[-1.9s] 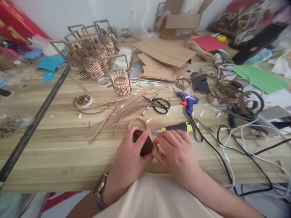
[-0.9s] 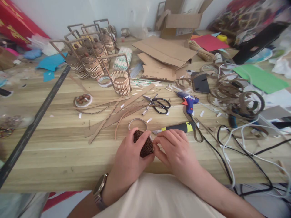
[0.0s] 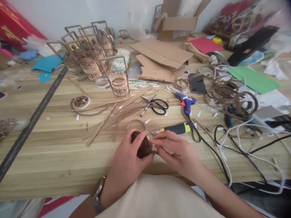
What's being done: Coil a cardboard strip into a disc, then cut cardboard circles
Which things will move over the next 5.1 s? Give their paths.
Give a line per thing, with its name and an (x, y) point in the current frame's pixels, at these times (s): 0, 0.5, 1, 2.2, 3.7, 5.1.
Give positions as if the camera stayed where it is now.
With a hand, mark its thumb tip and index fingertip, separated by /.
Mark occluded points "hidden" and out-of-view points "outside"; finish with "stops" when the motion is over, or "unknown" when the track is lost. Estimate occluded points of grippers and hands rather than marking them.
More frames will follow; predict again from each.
coiled cardboard disc: (142, 145) (140, 144) (139, 143) (135, 138) (136, 138) (138, 139)
left hand: (146, 150)/(147, 132) (144, 147)/(145, 132) (143, 145)/(144, 131) (139, 139)/(137, 126) (139, 141)/(141, 127) (140, 144)/(143, 129)
right hand: (158, 143)/(149, 143) (157, 149)/(146, 145) (155, 147)/(145, 144) (151, 133)/(146, 135) (147, 136)/(146, 140) (151, 138)/(151, 143)

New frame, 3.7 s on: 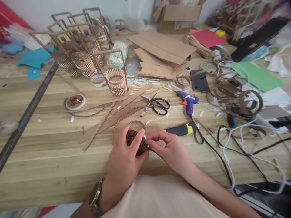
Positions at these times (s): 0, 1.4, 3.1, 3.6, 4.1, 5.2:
coiled cardboard disc: (137, 142) (139, 143) (136, 148) (135, 148) (138, 148) (144, 150)
left hand: (140, 145)/(142, 131) (141, 148)/(145, 132) (139, 153)/(142, 134) (140, 154)/(144, 136) (142, 156)/(144, 135) (151, 155)/(144, 131)
right hand: (149, 141)/(148, 145) (153, 142)/(153, 148) unknown

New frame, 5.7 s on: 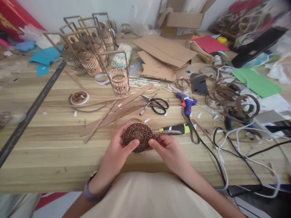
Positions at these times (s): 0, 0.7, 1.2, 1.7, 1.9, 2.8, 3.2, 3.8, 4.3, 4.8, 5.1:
coiled cardboard disc: (138, 137) (137, 147) (138, 158) (142, 161) (142, 162) (138, 140) (125, 143) (136, 156) (137, 158) (135, 153) (137, 154)
left hand: (139, 138)/(134, 125) (142, 140)/(140, 138) (144, 153)/(142, 152) (151, 161)/(148, 162) (152, 164)/(149, 168) (143, 146)/(139, 126) (132, 150)/(126, 129) (138, 173)/(141, 139) (138, 178)/(144, 142) (137, 170)/(139, 138) (138, 170)/(140, 138)
right hand: (146, 139)/(149, 149) (151, 145)/(152, 153) (157, 149)/(157, 156) (157, 156)/(157, 168) (157, 159)/(159, 172) (142, 145)/(148, 155) (144, 138)/(142, 139) (143, 128)/(139, 125) (144, 131)/(142, 117) (152, 127)/(148, 118) (149, 125)/(143, 123)

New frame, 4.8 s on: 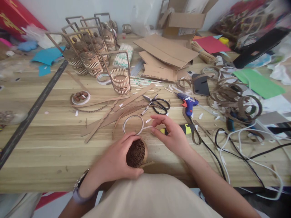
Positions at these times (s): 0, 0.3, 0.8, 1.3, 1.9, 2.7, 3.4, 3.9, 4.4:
coiled cardboard disc: (136, 153) (138, 154) (140, 158) (138, 158) (137, 144) (143, 148) (142, 148) (143, 149) (146, 153)
thin double-sided tape roll: (133, 126) (134, 128) (135, 129) (135, 128) (123, 123) (143, 133) stops
small white tape piece: hidden hidden hidden hidden hidden (159, 143) (150, 154) (149, 156) (150, 157)
left hand: (138, 170)/(140, 138) (139, 170)/(141, 138) (140, 176)/(143, 141) (142, 178)/(142, 140) (142, 156)/(138, 130) (154, 165)/(144, 133) (155, 166)/(144, 132) (155, 168)/(144, 132) (157, 176)/(149, 137)
right hand: (154, 127)/(150, 118) (151, 125)/(144, 124) (150, 126)/(148, 130) (167, 114)/(163, 116) (148, 143)/(148, 125) (168, 141)/(157, 143) (156, 146)/(149, 152) (153, 149)/(147, 154) (156, 154)/(147, 155)

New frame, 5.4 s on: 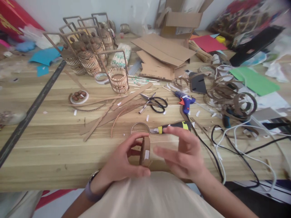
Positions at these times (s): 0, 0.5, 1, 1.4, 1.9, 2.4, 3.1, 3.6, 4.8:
coiled cardboard disc: (145, 151) (145, 152) (142, 149) (139, 143) (136, 139) (136, 140) (137, 141) stops
small white tape piece: (147, 154) (151, 161) (150, 154) (147, 145) hidden hidden hidden hidden hidden
left hand: (154, 177)/(150, 137) (156, 176)/(150, 134) (152, 165)/(146, 134) (144, 152)/(140, 127) (139, 143)/(135, 123) (139, 144)/(135, 124) (139, 145)/(136, 125) (140, 148)/(143, 129) (138, 148)/(141, 129)
right hand: (163, 148)/(152, 149) (151, 158)/(148, 159) (143, 160)/(148, 154) (153, 140)/(151, 143) (148, 142)/(144, 148) (149, 139)/(145, 146) (150, 140)/(146, 145) (149, 143)/(143, 142) (151, 144)/(147, 149)

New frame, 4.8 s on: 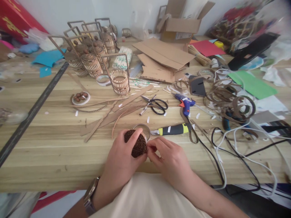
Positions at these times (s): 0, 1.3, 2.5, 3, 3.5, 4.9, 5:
coiled cardboard disc: (136, 144) (137, 144) (142, 151) (142, 153) (142, 153) (143, 156) (145, 158)
left hand: (138, 149)/(142, 130) (140, 151)/(143, 131) (150, 165)/(150, 137) (151, 168)/(150, 139) (150, 168)/(150, 140) (153, 172)/(152, 142) (154, 174)/(153, 143)
right hand: (152, 145)/(148, 150) (146, 147)/(150, 145) (157, 148)/(153, 151) (156, 152)/(152, 153) (155, 155)/(154, 155) (157, 159)/(150, 154) (157, 159)/(150, 155)

